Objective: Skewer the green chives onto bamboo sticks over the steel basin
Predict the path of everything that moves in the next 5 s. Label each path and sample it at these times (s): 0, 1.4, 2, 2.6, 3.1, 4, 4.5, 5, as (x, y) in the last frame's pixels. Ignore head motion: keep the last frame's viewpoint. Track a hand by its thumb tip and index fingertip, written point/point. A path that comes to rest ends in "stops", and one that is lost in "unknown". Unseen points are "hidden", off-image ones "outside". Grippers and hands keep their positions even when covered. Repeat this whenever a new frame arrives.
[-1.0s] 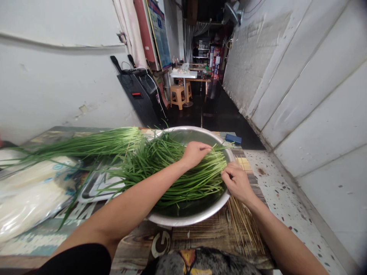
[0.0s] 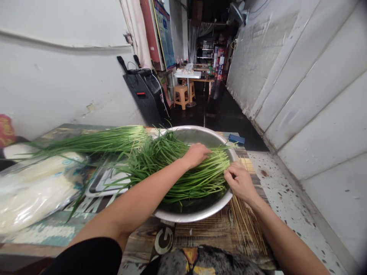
left hand: (208, 156)/(212, 156) (211, 149)/(216, 147) (212, 149)/(216, 148) (212, 151)/(217, 150) (206, 150)/(211, 147) (210, 157)/(215, 155) (211, 150)/(214, 148) (214, 151)/(215, 150)

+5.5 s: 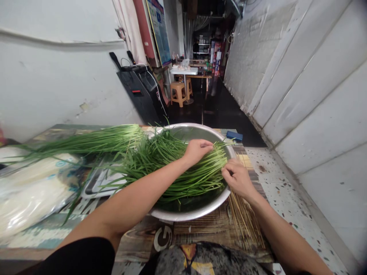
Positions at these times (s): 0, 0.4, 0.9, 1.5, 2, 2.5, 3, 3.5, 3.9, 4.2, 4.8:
left hand: (213, 148)/(213, 146) (213, 147)/(213, 146) (212, 146)/(213, 146) (212, 147)/(214, 146) (208, 148)/(215, 147) (206, 152)/(211, 148) (206, 147)/(208, 147) (210, 146)/(212, 146) (209, 142)/(214, 139) (213, 146)/(215, 142) (213, 149)/(214, 148)

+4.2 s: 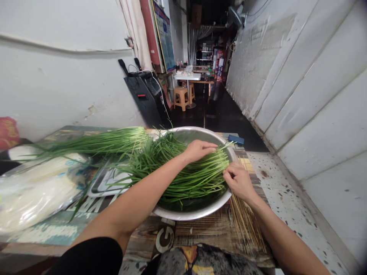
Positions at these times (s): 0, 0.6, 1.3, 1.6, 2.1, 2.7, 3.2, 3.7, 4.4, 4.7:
left hand: (215, 149)/(217, 146) (215, 152)/(216, 151) (209, 146)/(213, 144) (211, 148)/(214, 148) (212, 148)/(215, 149) (213, 149)/(215, 148) (213, 150)/(216, 148) (213, 150)/(216, 148) (215, 146)/(215, 148) (214, 147)/(214, 152)
right hand: (225, 170)/(231, 180) (225, 171)/(231, 181) (225, 170)/(230, 181) (225, 171)/(231, 181) (225, 170)/(231, 181) (225, 170)/(231, 181) (225, 170)/(230, 181) (225, 170)/(230, 181) (226, 166)/(226, 174) (227, 160)/(225, 166)

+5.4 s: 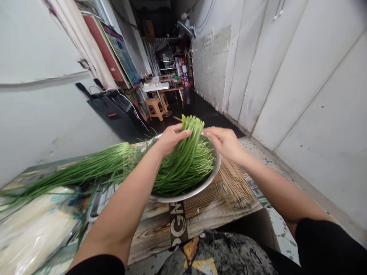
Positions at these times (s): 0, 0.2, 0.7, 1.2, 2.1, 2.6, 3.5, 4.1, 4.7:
bamboo skewer of green chives: (185, 150) (183, 120) (201, 69) (175, 167) (179, 170) (183, 167) (183, 165) (186, 167) (186, 167)
left hand: (193, 135)/(195, 133) (182, 153)/(186, 145) (174, 172)/(176, 172) (156, 160)/(161, 154) (177, 154)/(179, 147) unknown
right hand: (207, 134)/(202, 138) (208, 100)/(204, 106) (236, 52)/(225, 61) (209, 134)/(209, 139) (211, 155)/(209, 160) (212, 146)/(210, 151) (211, 152)/(207, 154) stops

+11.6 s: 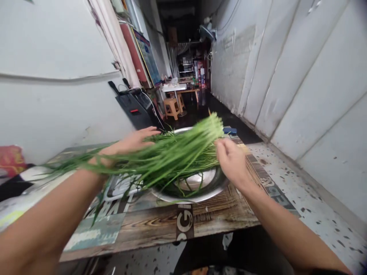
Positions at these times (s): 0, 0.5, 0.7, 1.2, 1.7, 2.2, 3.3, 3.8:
bamboo skewer of green chives: (175, 151) (192, 158) (196, 160) (194, 159) (194, 158) (194, 158) (196, 162) (196, 159)
right hand: (219, 142)/(214, 147) (228, 159)/(228, 164) stops

